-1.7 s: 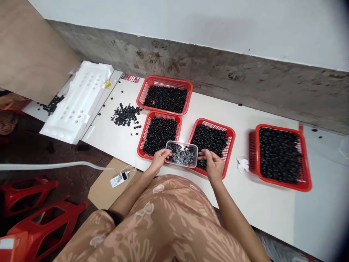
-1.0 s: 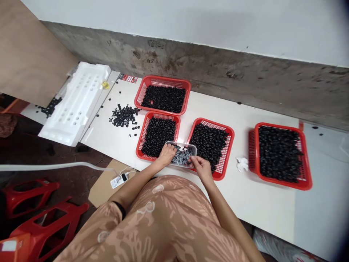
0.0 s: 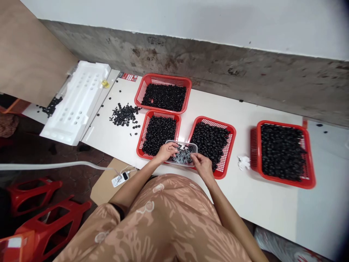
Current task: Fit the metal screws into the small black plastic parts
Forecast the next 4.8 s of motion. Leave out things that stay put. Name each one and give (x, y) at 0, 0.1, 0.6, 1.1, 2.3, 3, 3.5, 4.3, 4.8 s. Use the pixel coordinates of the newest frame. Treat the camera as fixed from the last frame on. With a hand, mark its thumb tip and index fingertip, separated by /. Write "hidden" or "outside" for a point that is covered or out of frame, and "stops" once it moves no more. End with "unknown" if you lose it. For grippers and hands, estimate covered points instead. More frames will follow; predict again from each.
small black plastic part with screw: hidden (179, 149) hidden hidden (177, 153) (176, 159) (171, 154) (173, 153) (178, 153)
left hand: (178, 150)/(179, 147) (179, 150)/(179, 147) (173, 157)/(172, 159) (172, 157)/(171, 158) (176, 156)/(176, 152) (177, 164)/(177, 160) (170, 155)/(171, 151) (171, 152)/(173, 151) (179, 154)/(180, 155)
right hand: (191, 154)/(189, 155) (188, 154)/(186, 153) (186, 154)/(184, 153) (178, 155)/(176, 153) (179, 154)/(176, 154) (177, 160)/(177, 164) (182, 150)/(181, 152) (179, 150)/(178, 149) (181, 155)/(179, 151)

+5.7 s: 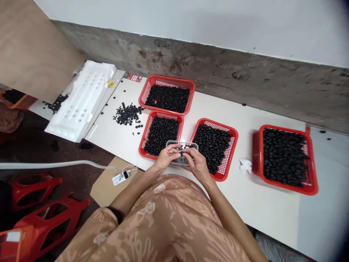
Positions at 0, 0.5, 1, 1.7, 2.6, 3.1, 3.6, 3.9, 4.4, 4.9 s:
small black plastic part with screw: (182, 152) (184, 153) (183, 155) (182, 160) (182, 158) (182, 161) hidden hidden hidden hidden
left hand: (181, 155)/(181, 146) (184, 154)/(185, 153) (184, 155)/(184, 157) (183, 160)/(182, 165) (184, 159)/(184, 161) (183, 163)/(183, 169) (170, 152)/(171, 151) (172, 156)/(171, 159) (172, 151)/(171, 153) (173, 154)/(172, 158)
right hand: (185, 154)/(181, 152) (184, 156)/(183, 149) (180, 157)/(180, 150) (179, 162)/(179, 160) (180, 161)/(180, 155) (179, 165)/(178, 161) (204, 139)/(210, 131) (186, 153)/(184, 153) stops

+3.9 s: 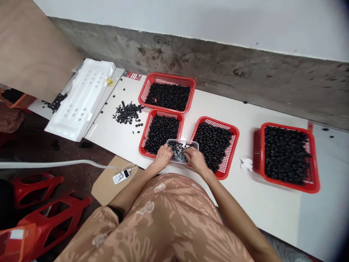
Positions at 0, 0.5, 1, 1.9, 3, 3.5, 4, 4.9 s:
left hand: (172, 154)/(171, 157) (172, 149)/(171, 152) (174, 153)/(172, 157) (166, 154)/(166, 149) (165, 154)/(167, 150) (166, 153)/(169, 149) (176, 155)/(175, 157) (176, 155)/(175, 156)
right hand: (186, 152)/(184, 152) (184, 153)/(182, 152) (186, 153)/(183, 152) (168, 154)/(169, 154) (170, 154)/(171, 156) (180, 151)/(179, 151) (186, 157)/(186, 157) (188, 156)/(186, 155)

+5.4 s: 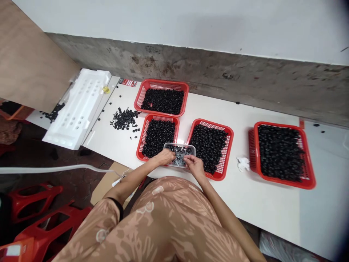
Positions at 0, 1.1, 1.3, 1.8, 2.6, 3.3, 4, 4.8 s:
small black plastic part with screw: hidden (179, 153) (180, 157) (173, 165) (164, 161) (163, 163) (165, 162) (170, 154)
left hand: (172, 161)/(172, 160) (178, 157)/(180, 150) (178, 159)/(180, 156) (171, 168)/(173, 166) (164, 160)/(164, 159) (162, 162)/(163, 161) (162, 162)/(163, 161) (167, 154)/(170, 153)
right hand: (184, 158)/(183, 157) (183, 156)/(181, 151) (182, 158)/(181, 151) (173, 167)/(171, 163) (178, 152)/(176, 148) (172, 152)/(170, 152) (170, 154)/(170, 156) (173, 153)/(173, 151)

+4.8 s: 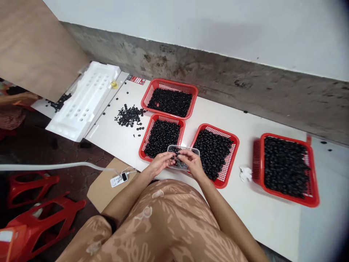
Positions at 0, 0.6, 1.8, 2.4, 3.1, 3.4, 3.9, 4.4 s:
small black plastic part with screw: (176, 156) (183, 157) (186, 159) (184, 160) (185, 158) (185, 160) (187, 162) (188, 163)
left hand: (173, 156)/(175, 155) (181, 159)/(183, 158) (185, 161)/(187, 158) (184, 161)/(184, 160) (185, 159)/(186, 160) (186, 160)/(186, 161) (188, 164)/(188, 167) (189, 165)/(190, 166)
right hand: (179, 156)/(178, 153) (188, 159)/(184, 156) (186, 163)/(185, 155) (187, 162)/(183, 158) (183, 163)/(184, 154) (182, 162)/(184, 157) (183, 166)/(184, 161) (192, 164)/(186, 162)

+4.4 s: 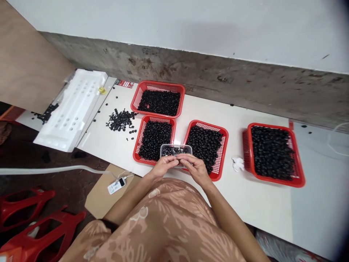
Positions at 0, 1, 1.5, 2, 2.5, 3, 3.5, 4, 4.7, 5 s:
right hand: (182, 160)/(177, 159) (178, 165)/(177, 158) (179, 167)/(177, 160) (183, 164)/(176, 161) (176, 166)/(176, 157) (177, 165)/(175, 159) (178, 168)/(176, 159) (178, 166)/(177, 158) (184, 162)/(180, 161) (177, 166)/(177, 156)

